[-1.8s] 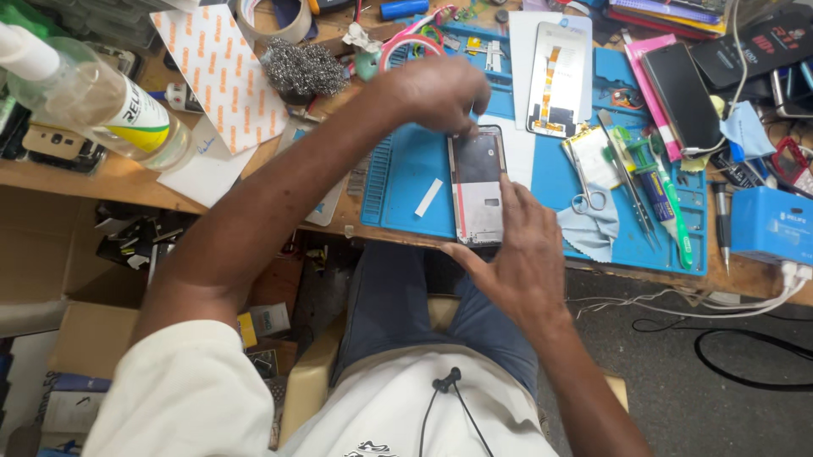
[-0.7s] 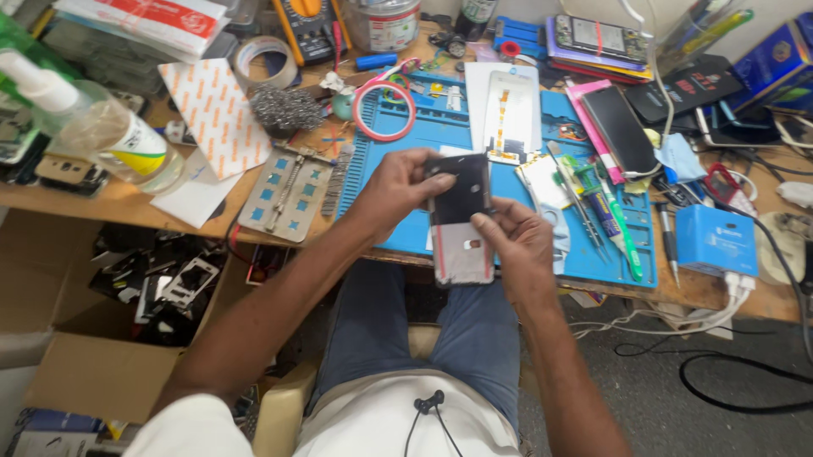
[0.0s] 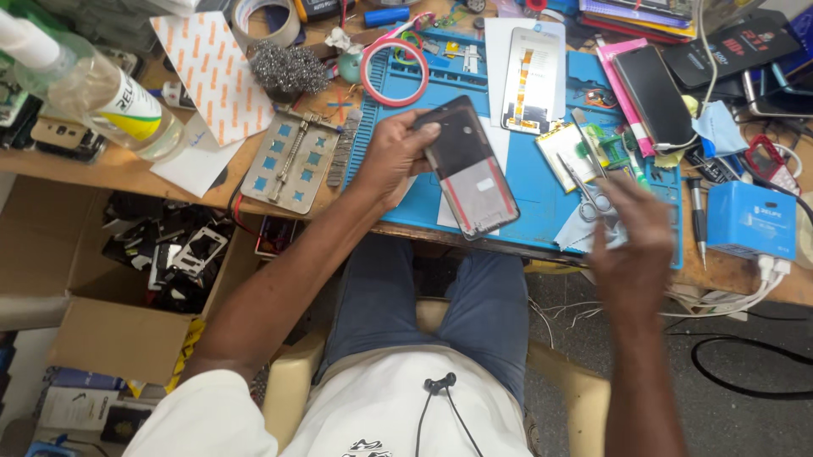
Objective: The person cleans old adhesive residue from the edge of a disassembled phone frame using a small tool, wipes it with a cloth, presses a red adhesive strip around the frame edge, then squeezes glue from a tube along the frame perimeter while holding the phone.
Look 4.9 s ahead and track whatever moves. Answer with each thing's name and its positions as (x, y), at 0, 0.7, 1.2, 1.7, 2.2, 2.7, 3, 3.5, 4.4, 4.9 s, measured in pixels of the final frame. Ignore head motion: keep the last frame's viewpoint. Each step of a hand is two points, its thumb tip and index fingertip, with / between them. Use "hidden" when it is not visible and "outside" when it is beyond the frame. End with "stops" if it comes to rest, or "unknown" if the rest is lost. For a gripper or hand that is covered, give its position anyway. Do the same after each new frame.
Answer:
disassembled phone frame: (466, 168) (478, 174) (471, 167) (472, 168) (461, 177) (455, 180) stops
red tape roll: (394, 71) (394, 71) (394, 71) (394, 71) (394, 71) (394, 71) (394, 71) (394, 71) outside hidden
white sheet with orange print: (213, 76) (213, 76) (213, 76) (213, 76) (213, 76) (195, 46) (211, 46) (169, 52) (214, 96) (214, 96)
left hand: (436, 126)/(445, 115) (446, 148)/(462, 135) (447, 153)/(458, 134) (456, 173)/(444, 152) (368, 231)/(349, 181) (267, 112)/(235, 56) (262, 87)/(251, 40) (287, 94)/(272, 39) outside (425, 196)/(435, 152)
right hand: (603, 211)/(600, 183) (509, 202)/(505, 180) (501, 217)/(503, 184) (479, 229)/(516, 160) (497, 218)/(499, 144) (494, 209)/(516, 165) (497, 210)/(516, 167) (496, 210)/(515, 170) (506, 199)/(522, 166) (588, 210)/(601, 191)

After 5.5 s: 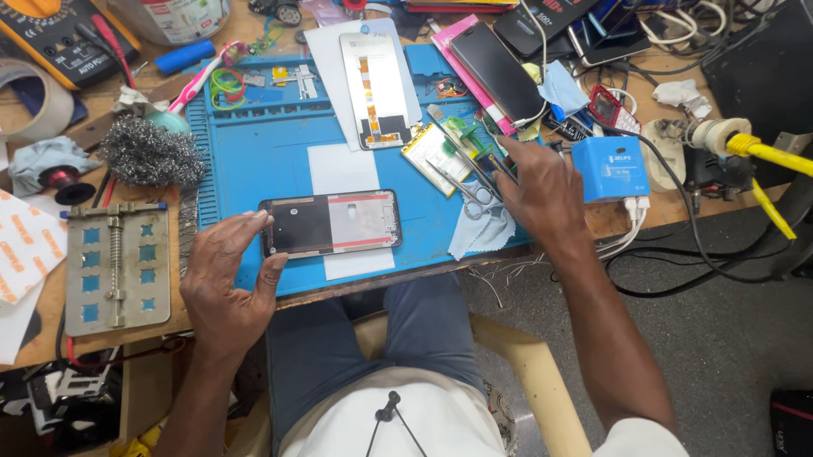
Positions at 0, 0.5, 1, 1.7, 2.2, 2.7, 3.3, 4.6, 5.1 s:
white sheet with orange print: (23, 245) (23, 245) (23, 245) outside (110, 213) outside outside outside outside
black and white glue tube: hidden hidden hidden hidden outside outside outside (322, 371) (335, 372)
small blue cap: hidden hidden hidden hidden hidden hidden hidden (340, 387) (332, 364)
blue and green adhesive tube: (506, 166) (510, 158) (488, 156) (477, 179) stops
left hand: (286, 252)/(263, 216) (286, 245)/(261, 207) (95, 142)/(74, 111) (46, 229)/outside (115, 257)/(123, 223) outside outside (383, 370)/(359, 318) (348, 364)/(341, 337)
right hand: (500, 172)/(504, 139) (516, 164)/(524, 129) (500, 197)/(502, 174) (493, 154)/(502, 135) unknown

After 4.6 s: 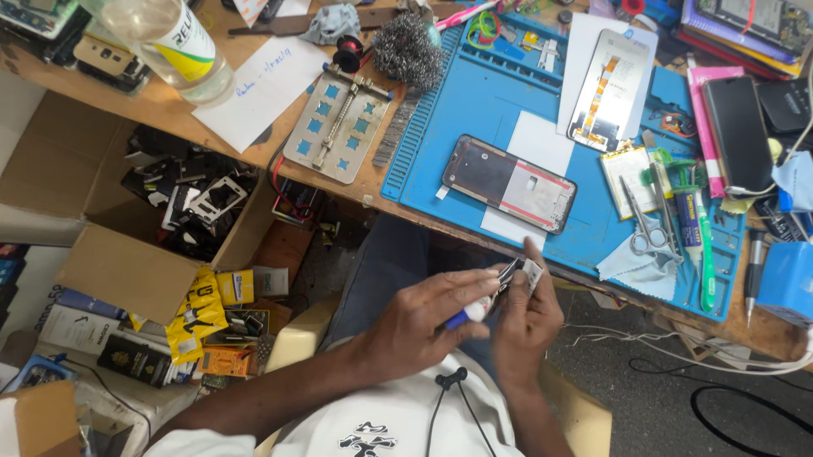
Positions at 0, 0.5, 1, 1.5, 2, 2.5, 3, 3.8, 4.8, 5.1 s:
disassembled phone frame: (509, 183) (509, 183) (509, 183) (509, 183) (520, 170) (517, 158) (491, 166) (483, 149) (496, 183) (496, 183)
white sheet with orange print: (250, 6) (250, 6) (250, 6) (250, 6) (250, 6) (250, 6) (250, 6) (250, 6) (250, 6) outside
black and white glue tube: (500, 287) (503, 296) (518, 297) (641, 228) (619, 224) (599, 224) (536, 179) (479, 162) (620, 239) (601, 238)
small blue cap: (456, 320) (457, 298) (476, 285) (443, 188) (417, 112) stops
left hand: (487, 333)/(496, 277) (457, 310)/(473, 283) (469, 288)/(472, 275) (439, 117)/(451, 93) (464, 138)/(475, 97) (454, 116)/(483, 102) (417, 112)/(479, 92) (434, 120)/(489, 101) (358, 8)/(377, 12) outside
right hand: (522, 275)/(533, 244) (511, 310)/(514, 290) (521, 313)/(531, 296) (632, 233)/(634, 223) (606, 223)/(611, 207) (595, 224)/(593, 214) (535, 186)/(543, 168) (488, 176)/(503, 155) (617, 233)/(610, 226) (596, 230)/(596, 215)

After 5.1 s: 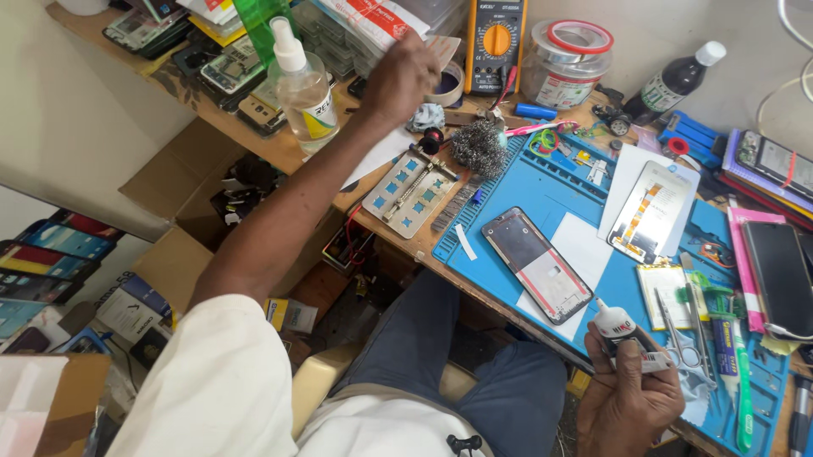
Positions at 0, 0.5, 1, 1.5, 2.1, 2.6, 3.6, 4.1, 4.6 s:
disassembled phone frame: (536, 265) (536, 265) (536, 265) (536, 265) (536, 265) (536, 265) (534, 255) (533, 244) (533, 245)
white sheet with orange print: (436, 53) (426, 78) (412, 115) stops
black and white glue tube: (626, 335) (604, 302) (587, 267) (536, 355) (612, 333) (643, 342) (597, 302) (530, 264) (525, 265)
crumpled grey-blue cloth: (426, 118) (442, 89) (558, 245) (486, 341) (527, 258) (484, 208) (405, 118) stops
left hand: (429, 68)/(430, 71) (436, 63)/(429, 67) (541, 230)/(553, 227) (502, 314)/(500, 317) (503, 255)/(512, 243) (430, 114)/(454, 93) (459, 192)/(533, 194) (456, 198)/(530, 207) (459, 199)/(531, 210)
right hand: (630, 339)/(631, 325) (607, 305)/(608, 293) (592, 268)/(587, 260) (564, 373)/(549, 338) (624, 344)/(620, 327) (649, 346)/(652, 336) (589, 301)/(602, 291) (529, 268)/(542, 253) (523, 271)/(536, 257)

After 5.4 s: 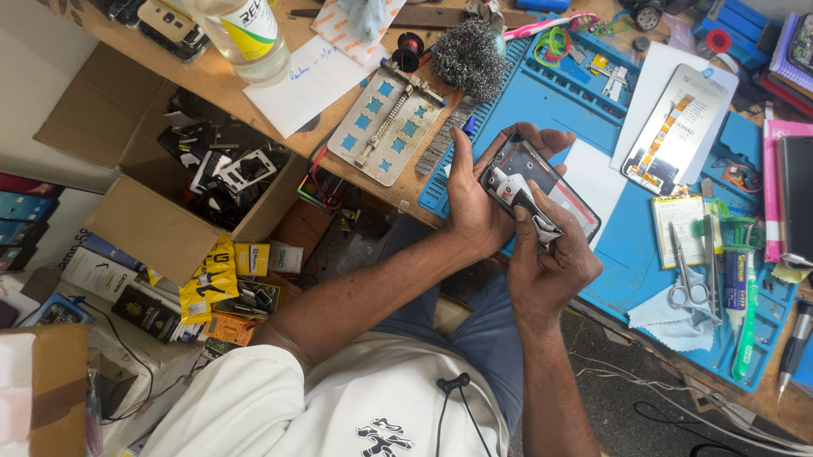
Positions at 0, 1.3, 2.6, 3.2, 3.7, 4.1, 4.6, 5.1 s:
left hand: (446, 125)/(531, 137) (445, 126)/(530, 141) (451, 120)/(535, 138) (447, 123)/(532, 141) (445, 123)/(532, 141) (443, 122)/(534, 140) (443, 122)/(535, 139) (439, 122)/(539, 151)

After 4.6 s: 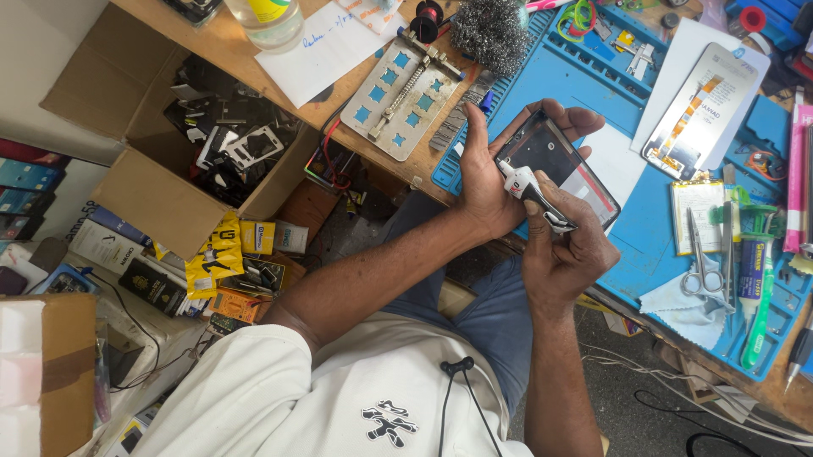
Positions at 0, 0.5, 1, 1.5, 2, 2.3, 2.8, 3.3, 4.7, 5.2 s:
disassembled phone frame: (558, 170) (558, 172) (555, 172) (554, 170) (553, 164) (551, 165) (549, 164) (546, 162) (538, 157) (534, 154)
left hand: (458, 101)/(554, 120) (454, 100)/(559, 131) (449, 98)/(559, 131) (445, 96)/(557, 127) (440, 90)/(553, 120) (436, 90)/(550, 118) (431, 89)/(546, 111) (426, 86)/(539, 110) (414, 79)/(527, 102) (408, 76)/(522, 99)
right hand: (528, 199)/(545, 187) (540, 196)/(553, 181) (541, 195)/(553, 181) (541, 194)/(552, 181) (543, 192)/(556, 178) (541, 193)/(554, 180) (541, 195)/(555, 184) (539, 197)/(554, 185) (543, 203)/(556, 191) (542, 203)/(555, 195)

